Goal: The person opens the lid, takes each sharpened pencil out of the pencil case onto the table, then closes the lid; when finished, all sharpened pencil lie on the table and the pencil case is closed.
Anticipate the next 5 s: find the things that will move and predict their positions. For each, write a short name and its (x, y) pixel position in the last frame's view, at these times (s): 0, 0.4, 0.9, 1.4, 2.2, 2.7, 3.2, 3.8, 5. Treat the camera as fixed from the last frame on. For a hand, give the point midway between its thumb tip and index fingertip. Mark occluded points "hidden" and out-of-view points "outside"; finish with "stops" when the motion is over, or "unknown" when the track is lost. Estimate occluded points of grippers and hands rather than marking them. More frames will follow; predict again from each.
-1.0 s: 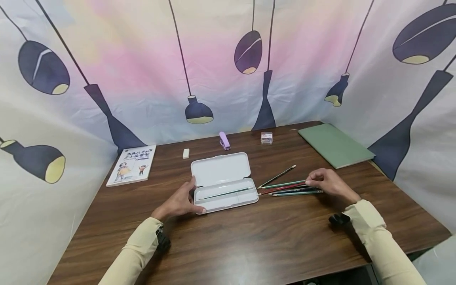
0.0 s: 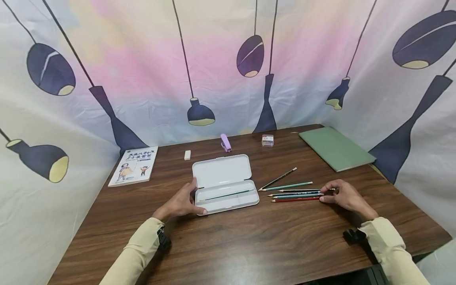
teal green pencil: (227, 195) (227, 195) (227, 195) (227, 195) (228, 194) (233, 180) (263, 179) (298, 190) (302, 200)
right hand: (316, 196) (301, 183) (251, 180) (241, 189) (244, 191) (250, 179) (276, 178) (315, 190) (308, 171)

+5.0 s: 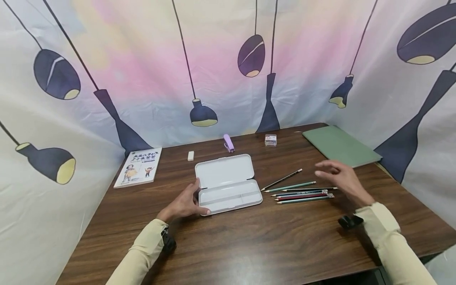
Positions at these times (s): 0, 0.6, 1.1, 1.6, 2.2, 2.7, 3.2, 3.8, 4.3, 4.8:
light green pencil: hidden hidden hidden hidden (231, 185) (254, 175) (288, 182) (305, 204) stops
right hand: (311, 171) (247, 178) (246, 187) (249, 194) (248, 183) (272, 173) (307, 179) (322, 196) (276, 162) (239, 151)

